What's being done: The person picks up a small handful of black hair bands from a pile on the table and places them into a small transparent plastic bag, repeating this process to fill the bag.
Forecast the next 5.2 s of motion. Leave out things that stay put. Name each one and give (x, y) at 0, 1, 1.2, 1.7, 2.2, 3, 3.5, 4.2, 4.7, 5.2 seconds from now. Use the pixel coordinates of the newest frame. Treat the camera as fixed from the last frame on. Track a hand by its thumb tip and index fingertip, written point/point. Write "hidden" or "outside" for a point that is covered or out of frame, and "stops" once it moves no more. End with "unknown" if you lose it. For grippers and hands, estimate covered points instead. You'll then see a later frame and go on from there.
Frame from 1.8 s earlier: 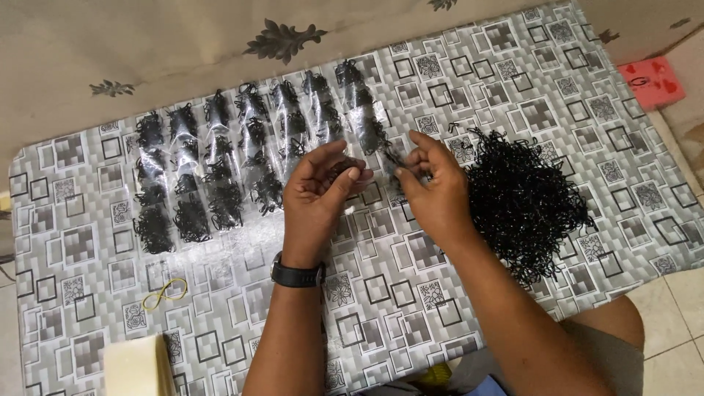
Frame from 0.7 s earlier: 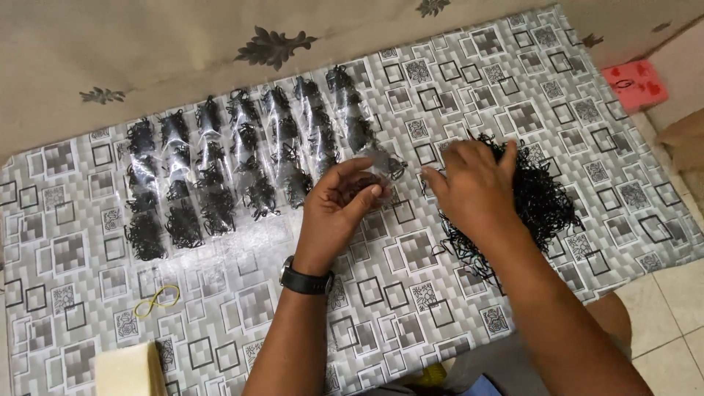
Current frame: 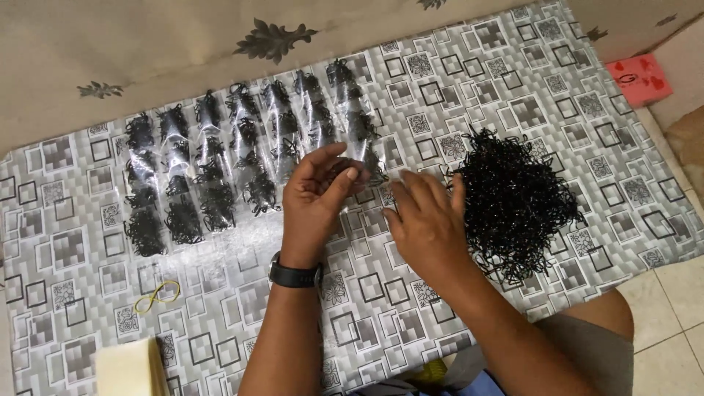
small clear plastic bag: (352, 176) (378, 189) (420, 212) (439, 226) (440, 222) (440, 227) (445, 223) (442, 222) (442, 226) (448, 227)
left hand: (354, 171)/(343, 144) (391, 194)/(381, 159) (430, 231)/(426, 186) (447, 246)/(454, 204) (441, 243)/(449, 203) (444, 248)/(454, 205) (444, 246)/(452, 202) (444, 238)/(449, 202) (443, 242)/(450, 208) (447, 243)/(454, 210)
right hand: (385, 211)/(394, 188) (459, 200)/(472, 174) (486, 197)/(489, 189) (464, 211)/(461, 200) (502, 207)/(505, 200) (469, 225)/(460, 203) (487, 212)/(469, 195) (507, 216)/(504, 212) (472, 220)/(464, 216) (479, 219)/(470, 214)

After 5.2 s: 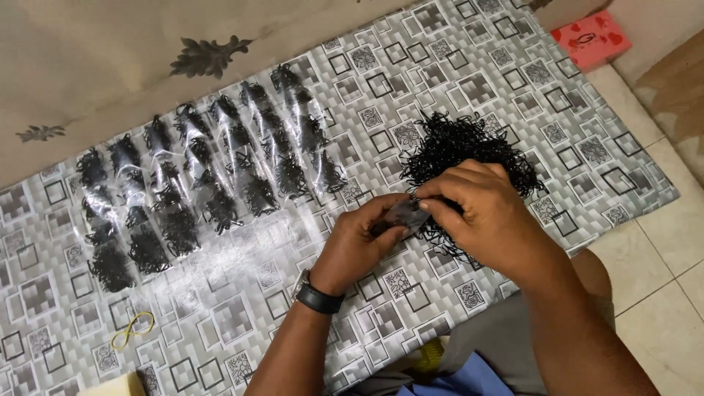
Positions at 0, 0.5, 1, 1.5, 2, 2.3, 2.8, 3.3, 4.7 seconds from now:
small clear plastic bag: (404, 215) (403, 214) (383, 204) (392, 206) (389, 207) (390, 204) (375, 199) (370, 206) (366, 204)
left hand: (405, 231)/(407, 197) (407, 231)/(405, 192) (390, 219)/(383, 178) (398, 225)/(394, 188) (398, 224)/(395, 185) (394, 223)/(390, 182) (381, 212)/(377, 173) (384, 217)/(375, 184) (362, 203)/(365, 190)
right hand: (427, 203)/(419, 199) (434, 202)/(414, 198) (444, 207)/(439, 200) (435, 190)/(433, 185) (404, 191)/(396, 187) (416, 191)/(400, 180) (408, 234)/(407, 211) (423, 223)/(419, 220) (399, 254)/(403, 216)

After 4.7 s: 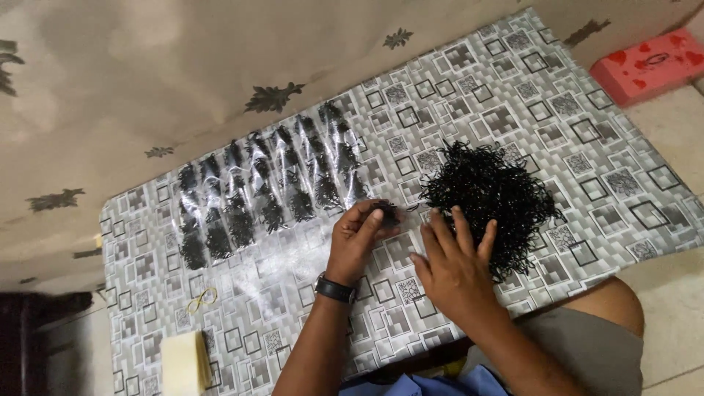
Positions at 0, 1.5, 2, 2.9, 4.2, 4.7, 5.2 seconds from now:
small clear plastic bag: (384, 215) (194, 273) stops
small clear plastic bag: hidden hidden hidden (142, 369) (417, 277) (431, 264) (430, 250)
left hand: (379, 213)/(384, 203) (213, 276)/(171, 258) (200, 331)/(166, 320) (128, 362)/(129, 357) (415, 282)/(408, 263) (419, 268)/(415, 260) (424, 254)/(420, 240)
right hand: (410, 260)/(416, 228) (404, 251)/(418, 223) (405, 253)/(415, 219) (435, 257)/(444, 230) (419, 280)/(421, 289) (444, 266)/(448, 255) (440, 256)/(444, 249)

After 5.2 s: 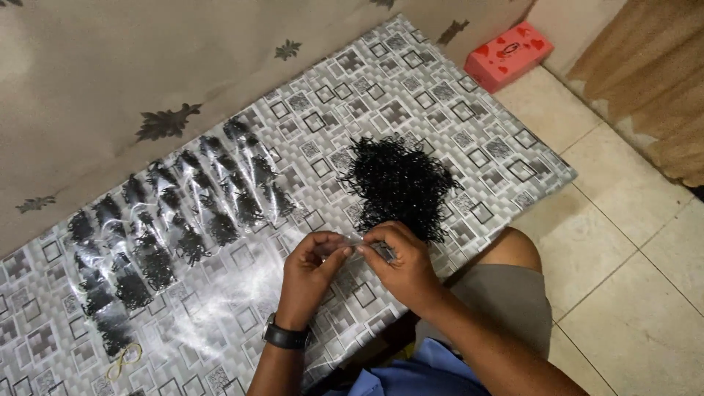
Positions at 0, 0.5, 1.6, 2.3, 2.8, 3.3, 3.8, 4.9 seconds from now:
small clear plastic bag: (354, 245) (347, 221) (332, 219) (332, 215) (334, 213) (337, 219) (337, 223) (320, 217)
left hand: (350, 250)/(344, 238) (342, 224)/(340, 220) (334, 228)/(334, 207) (328, 226)/(334, 202) (330, 227)/(337, 203) (332, 231)/(347, 206) (342, 233)/(340, 196) (330, 224)/(313, 189)
right hand: (363, 248)/(365, 241) (358, 220)/(358, 216) (351, 224)/(351, 219) (355, 219)/(348, 208) (354, 219)/(344, 208) (345, 231)/(332, 223) (348, 226)/(337, 217) (377, 204)/(376, 195)

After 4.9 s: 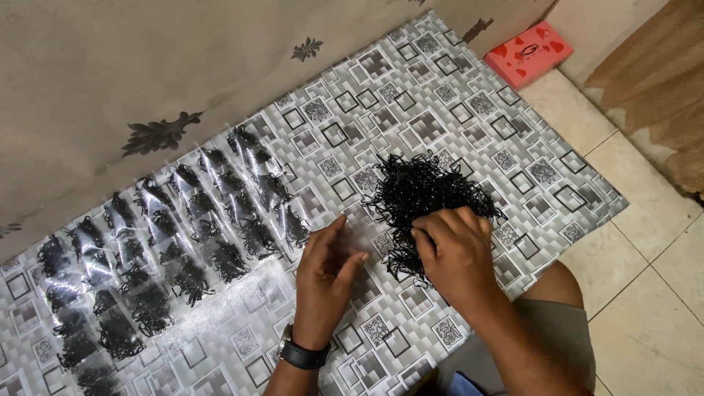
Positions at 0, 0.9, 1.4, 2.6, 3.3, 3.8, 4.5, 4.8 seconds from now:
small clear plastic bag: (350, 251) (368, 251) (368, 253) (351, 246) (363, 244) (357, 247) (363, 244) (349, 242)
left hand: (361, 259)/(342, 217) (366, 257)/(364, 239) (380, 279)/(365, 226) (362, 258)/(341, 217) (374, 262)/(354, 218) (376, 260)/(349, 220) (381, 260)/(353, 217) (369, 255)/(340, 214)
right hand: (413, 234)/(413, 225) (389, 254)/(392, 241) (386, 270)/(369, 254) (411, 241)/(409, 232) (393, 241)/(387, 226) (420, 233)/(416, 228) (390, 236)/(384, 230) (401, 234)/(392, 220)

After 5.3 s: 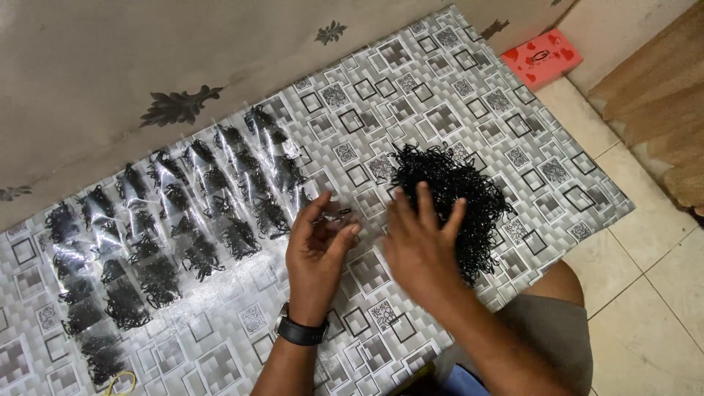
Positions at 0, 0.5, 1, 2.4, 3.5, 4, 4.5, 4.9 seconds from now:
small clear plastic bag: (334, 220) (366, 230) (373, 229) (371, 228) (387, 277) (387, 298) (364, 289) (381, 282)
left hand: (356, 228)/(327, 193) (387, 245)/(360, 205) (388, 246)/(365, 207) (386, 242)/(360, 203) (408, 301)/(373, 251) (415, 321)/(379, 271) (374, 299)/(361, 275) (389, 300)/(375, 268)
right hand: (383, 238)/(389, 208) (425, 217)/(424, 214) (406, 220)/(397, 211) (399, 218)/(395, 212) (407, 264)/(399, 249) (421, 286)/(403, 267) (413, 259)/(406, 257) (408, 265)/(405, 257)

